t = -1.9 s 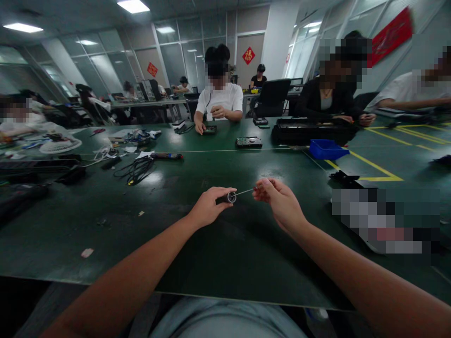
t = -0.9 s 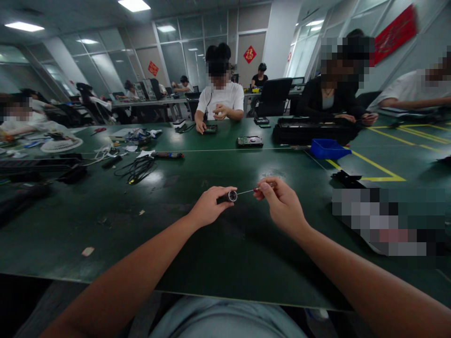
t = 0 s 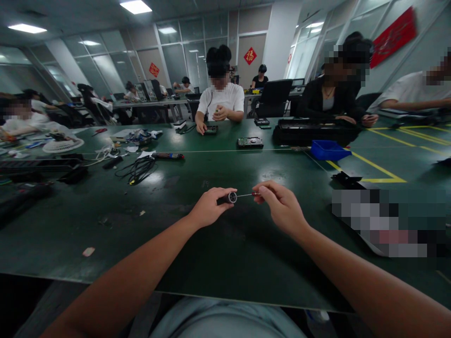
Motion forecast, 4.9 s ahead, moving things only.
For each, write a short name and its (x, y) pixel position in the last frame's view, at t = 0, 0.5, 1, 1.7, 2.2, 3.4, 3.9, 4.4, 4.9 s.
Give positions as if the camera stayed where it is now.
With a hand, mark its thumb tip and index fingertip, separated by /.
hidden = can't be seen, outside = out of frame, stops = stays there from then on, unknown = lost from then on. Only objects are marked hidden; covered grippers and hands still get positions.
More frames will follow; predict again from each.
small precision screwdriver: (254, 194) (254, 194) (254, 195) (254, 194) (254, 192) (257, 187) (254, 190) (257, 188) (260, 186)
black cylindrical device with silver rim: (226, 198) (225, 198) (225, 198) (226, 198) (226, 198) (228, 198) (228, 199) (225, 195) (214, 188)
left hand: (232, 205)/(237, 191) (232, 205)/(237, 191) (232, 204)/(237, 191) (232, 205)/(237, 191) (232, 205)/(237, 191) (233, 203)/(239, 191) (234, 205)/(239, 193) (230, 202)/(235, 191) (227, 179)/(226, 183)
right hand: (259, 188)/(253, 191) (259, 187)/(252, 189) (258, 190)/(255, 185) (258, 187)/(252, 189) (258, 185)/(253, 186) (265, 179)/(261, 182) (258, 184)/(255, 187) (261, 183)/(259, 186) (265, 180)/(261, 183)

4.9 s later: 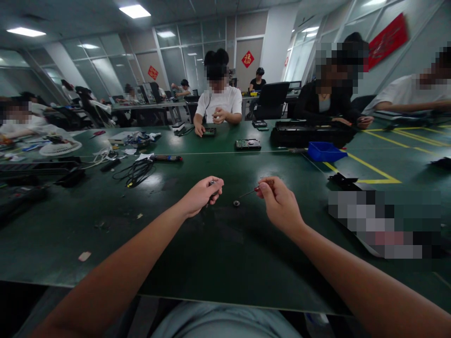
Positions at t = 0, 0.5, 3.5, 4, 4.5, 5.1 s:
black cylindrical device with silver rim: (211, 191) (232, 202) hidden hidden (39, 203) (183, 191)
left hand: (224, 182)/(223, 186) (242, 209)/(239, 203) unknown

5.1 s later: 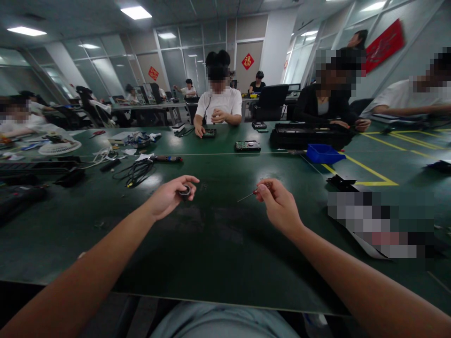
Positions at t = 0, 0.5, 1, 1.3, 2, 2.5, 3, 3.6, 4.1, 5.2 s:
small precision screwdriver: (255, 192) (254, 194) (252, 194) (249, 193) (250, 197) (252, 198) (251, 199) (254, 193) (257, 190) (265, 184)
black cylindrical device with silver rim: (184, 192) (228, 202) (224, 204) (223, 199) (223, 198) (224, 200) (223, 199) (226, 201) (224, 198) (254, 210)
small round dark end cap: hidden hidden (228, 204) (229, 198) (229, 198) (230, 199) (230, 198) (232, 200) hidden (260, 211)
left hand: (187, 190)/(197, 182) (231, 205)/(239, 199) (226, 208)/(235, 201) (229, 205)/(233, 192) (230, 205)/(234, 192) (231, 206)/(235, 194) (230, 205)/(235, 194) (231, 206)/(238, 194) (229, 204)/(232, 194) (262, 215)/(260, 211)
right hand: (259, 186)/(257, 188) (257, 187)/(254, 191) (258, 187)/(254, 188) (255, 189)/(251, 187) (253, 192)/(248, 197) (255, 192)/(250, 191) (254, 193)/(250, 192) (261, 182)/(258, 189) (265, 181)/(260, 185) (277, 178)/(271, 180)

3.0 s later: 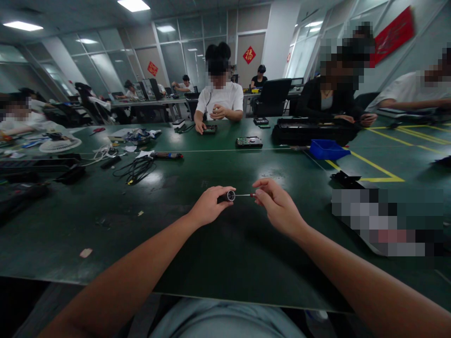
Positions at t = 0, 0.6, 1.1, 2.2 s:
small precision screwdriver: (253, 195) (256, 189) (260, 187) (269, 180)
black cylindrical device with silver rim: (225, 196) (228, 198) (225, 195) (256, 207)
small round dark end cap: (231, 195) (234, 197) hidden (262, 208)
left hand: (232, 202)/(236, 191) (233, 203)/(240, 191) (231, 201)/(234, 191) (264, 212)/(262, 208)
right hand: (257, 190)/(252, 189) (264, 178)/(260, 186) (268, 177)/(263, 181) (281, 174)/(274, 176)

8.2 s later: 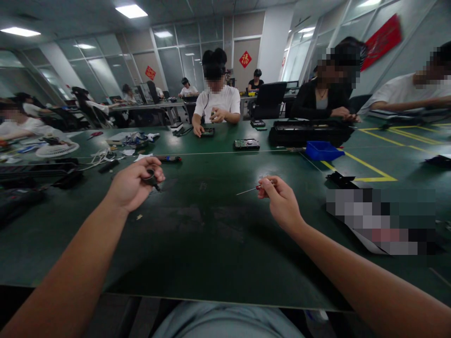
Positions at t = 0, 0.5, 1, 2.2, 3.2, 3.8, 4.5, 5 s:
small precision screwdriver: (257, 188) (253, 189) (256, 191) (250, 192) (249, 196) (250, 196) (250, 191) (256, 189)
black cylindrical device with silver rim: (151, 179) (231, 210) (222, 198) (222, 198) (222, 199) (222, 199) (223, 197) (226, 202)
left hand: (153, 176)/(158, 165) (235, 219)/(244, 201) (225, 204)/(230, 187) (227, 203)/(232, 190) (228, 205)/(233, 193) (227, 204)/(232, 193) (229, 204)/(233, 191) (231, 207)/(236, 194)
right hand: (263, 179)/(259, 184) (256, 183)/(253, 186) (258, 181)/(256, 189) (254, 187)/(251, 189) (252, 189)/(249, 195) (253, 188)/(248, 191) (256, 184)/(250, 187) (261, 178)/(259, 185)

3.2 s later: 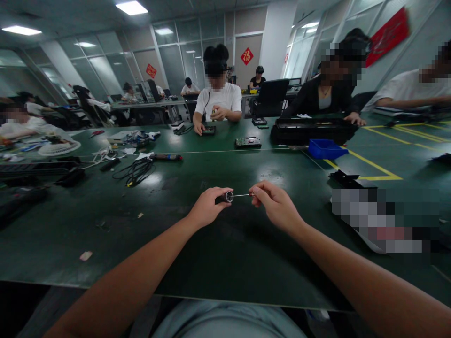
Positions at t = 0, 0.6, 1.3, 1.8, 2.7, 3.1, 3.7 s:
small precision screwdriver: (251, 194) (251, 195) (252, 190) (257, 188) (265, 181) stops
black cylindrical device with silver rim: (223, 198) (223, 197) (224, 196) (227, 200) (231, 198) (231, 194) (231, 189)
small round dark end cap: (230, 197) (229, 196) (231, 195) (234, 199) (251, 202) (251, 202) hidden
left hand: (230, 203)/(234, 191) (229, 203)/(233, 191) (230, 203)/(234, 189) (232, 205)/(238, 193) (245, 199)/(240, 198) (256, 207)/(254, 200) (239, 193)/(241, 191)
right hand: (254, 188)/(250, 194) (255, 187)/(250, 190) (257, 182)/(251, 186) (263, 177)/(261, 184) (278, 174)/(269, 177) stops

